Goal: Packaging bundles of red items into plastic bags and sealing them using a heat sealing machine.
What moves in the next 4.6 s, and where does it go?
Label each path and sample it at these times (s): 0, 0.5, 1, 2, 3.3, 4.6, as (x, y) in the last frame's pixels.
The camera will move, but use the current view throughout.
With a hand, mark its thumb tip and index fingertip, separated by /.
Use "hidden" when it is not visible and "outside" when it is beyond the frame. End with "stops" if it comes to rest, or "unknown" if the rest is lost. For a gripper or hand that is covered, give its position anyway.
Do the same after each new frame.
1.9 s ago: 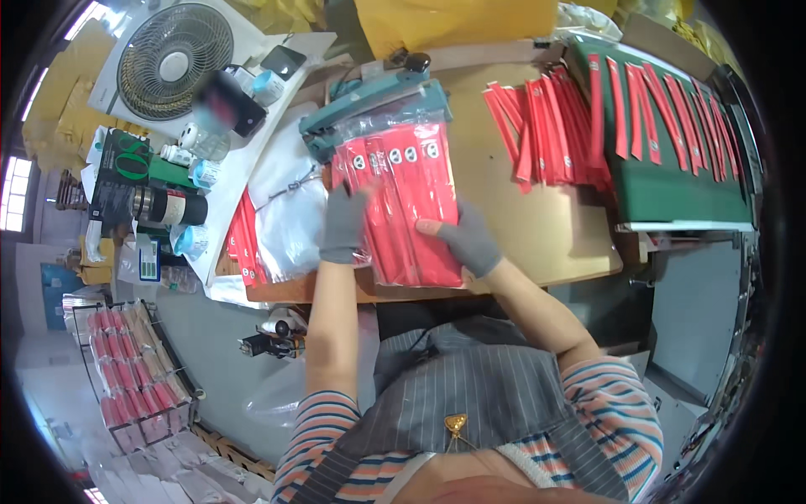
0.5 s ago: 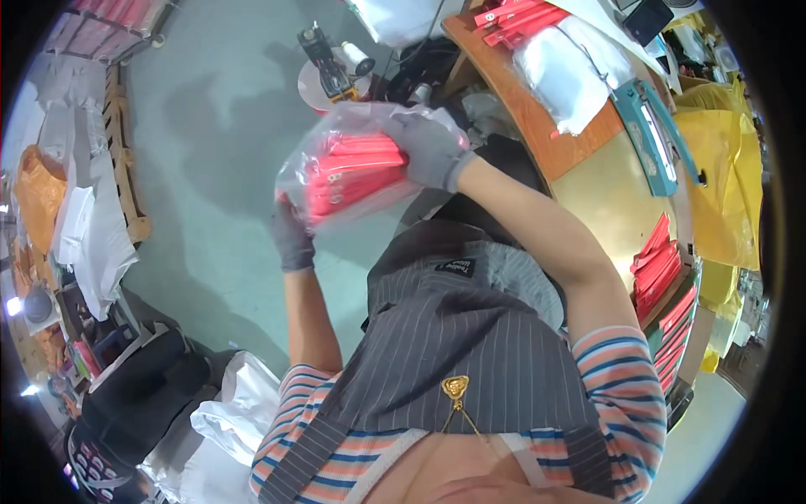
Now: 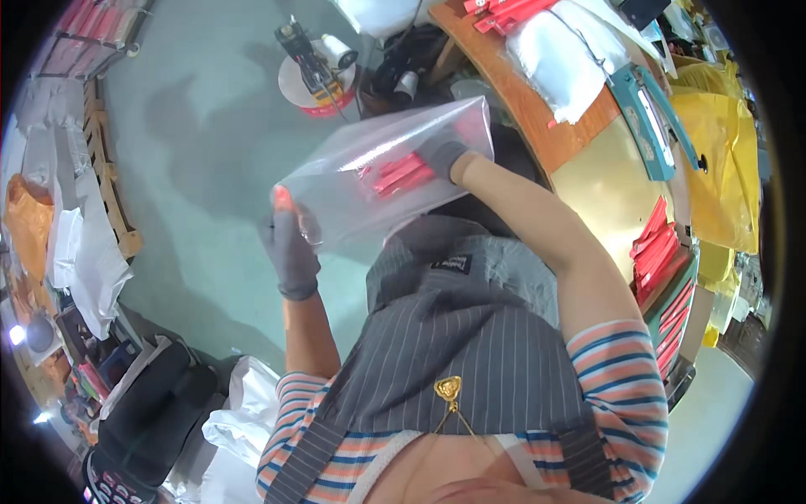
bagged pack of red chopstick sleeves: (401, 174) (390, 137) (428, 159) stops
large clear plastic bag: (371, 176) (367, 124) (396, 101) stops
bundle of red chopstick sleeves: (654, 249) (654, 249) (654, 249) (646, 243) (663, 214) (567, 258)
left hand: (285, 191)/(303, 209) (223, 116)/(244, 140) (210, 92)/(203, 81) (657, 212)/(642, 189) (667, 241)/(682, 200) (630, 177)/(619, 185)
right hand: (422, 147)/(418, 142) (436, 86)/(435, 70) (587, 133)/(611, 113) (666, 263)/(676, 278) (677, 243)/(695, 222) (635, 217)/(626, 193)

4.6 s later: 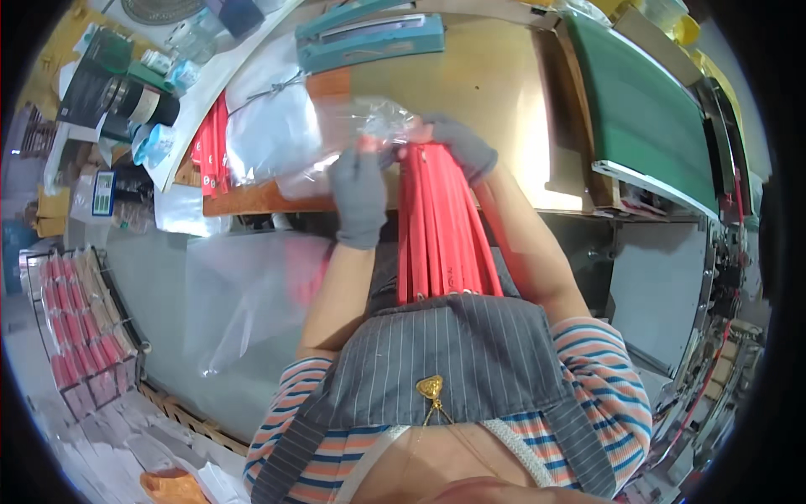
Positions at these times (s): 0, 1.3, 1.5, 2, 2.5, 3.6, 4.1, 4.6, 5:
bundle of red chopstick sleeves: (441, 227) (437, 195) (434, 210) (459, 89) (415, 101) (384, 86) (384, 84) (372, 111) (372, 111)
small clear plastic bag: (359, 136) (426, 148) (432, 204) (457, 88) (419, 96) (384, 85) (385, 75) (372, 110) (372, 110)
left hand: (364, 133)/(376, 145) (430, 199)/(417, 195) (438, 267)/(426, 265) (386, 48)/(385, 52) (413, 8)/outside (372, 60)/(368, 57) (384, 85)/(373, 66) (287, 138)/(282, 142) (290, 110)/(302, 118)
right hand: (422, 135)/(400, 128) (464, 200)/(467, 192) (473, 263)/(474, 257) (527, 43)/(529, 44) (460, 36)/(472, 48) outside/(432, 6) (405, 116)/(432, 76) (453, 176)/(460, 154) (461, 171)/(463, 157)

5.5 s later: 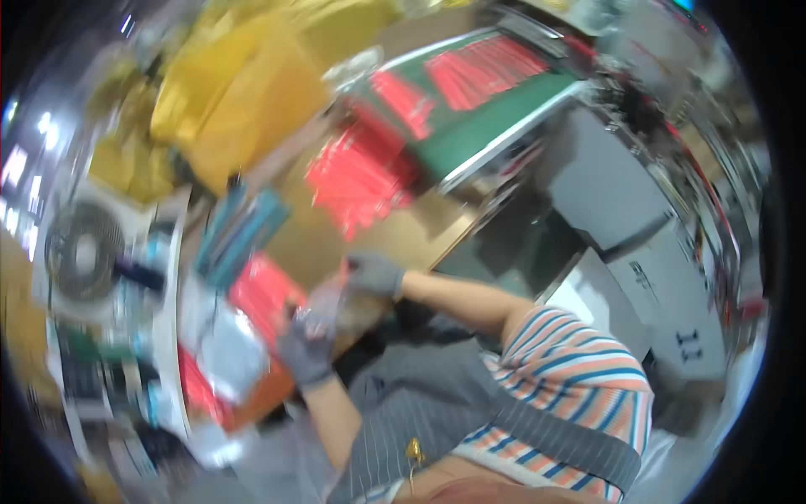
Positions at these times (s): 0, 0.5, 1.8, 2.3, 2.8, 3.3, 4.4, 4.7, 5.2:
bundle of red chopstick sleeves: (359, 176) (359, 176) (359, 176) (359, 176) (359, 176) (346, 181) (296, 238) (367, 310) (368, 324)
small clear plastic bag: (325, 306) (281, 271) (284, 266) (285, 267) (287, 272) (311, 240) (256, 251) (275, 257) (313, 269)
left hand: (275, 319)/(296, 310) (311, 242)/(291, 242) (319, 237)/(297, 235) (320, 240)/(296, 238) (323, 246)/(301, 244) (329, 189)/(316, 202) (333, 264)/(300, 232) (328, 292)/(330, 267) (336, 332)/(336, 341)
right hand: (345, 282)/(350, 270) (364, 305)/(354, 273) (369, 304)/(360, 272) (371, 306)/(360, 273) (434, 84)/(448, 72) (333, 166)/(351, 140) (302, 272)/(276, 209) (311, 273)/(295, 272) (352, 286)/(334, 290)

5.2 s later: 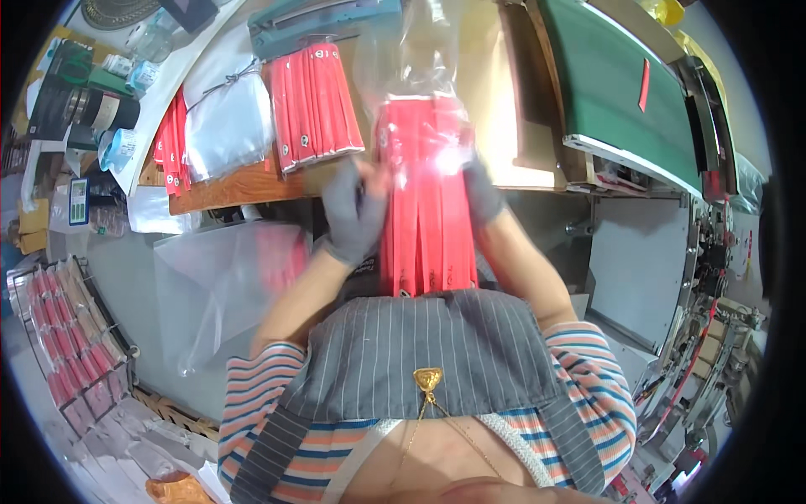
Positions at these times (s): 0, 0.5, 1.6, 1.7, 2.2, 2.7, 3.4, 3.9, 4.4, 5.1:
bundle of red chopstick sleeves: (427, 195) (432, 58) (372, 92) (357, 83) (341, 81) (320, 95) (300, 96) stops
small clear plastic bag: (422, 94) (432, 61) (372, 83) (357, 75) (341, 78) (321, 92) (300, 96) stops
teal heat sealer: (324, 21) (324, 21) (335, 6) (319, 6) (323, 17) (329, 7) stops
left hand: (390, 176)/(380, 184) (380, 33)/(372, 33) (361, 57)/(359, 50) (340, 46)/(342, 42) (320, 51)/(322, 53) (300, 67)/(298, 58) (408, 304)/(404, 299) (609, 380)/(614, 360) (628, 367)/(629, 352) unknown
right hand: (449, 146)/(415, 131) (499, 64)/(505, 55) outside outside outside (503, 165)/(516, 157) (567, 447)/(562, 445) (651, 384)/(652, 381) (659, 323)/(656, 320) unknown

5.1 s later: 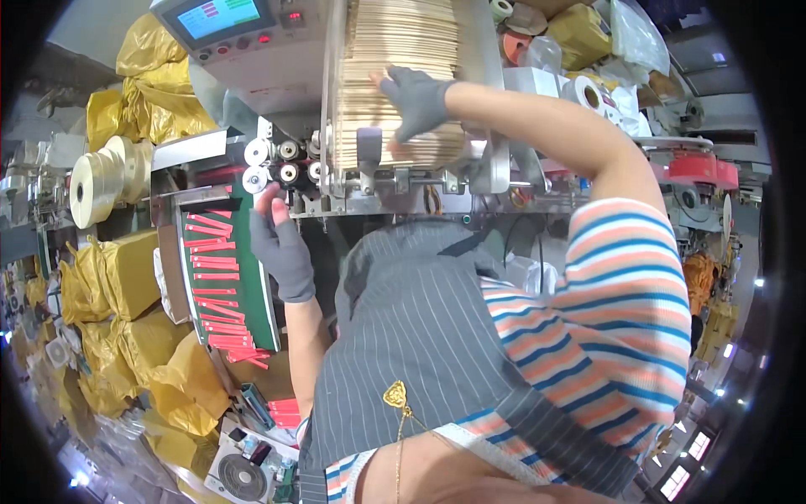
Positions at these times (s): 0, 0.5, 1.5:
left hand: (277, 201)/(273, 188) (312, 155)/(292, 137) (308, 157)/(304, 143)
right hand: (392, 144)/(376, 76) (392, 28)/outside (406, 67)/(403, 68)

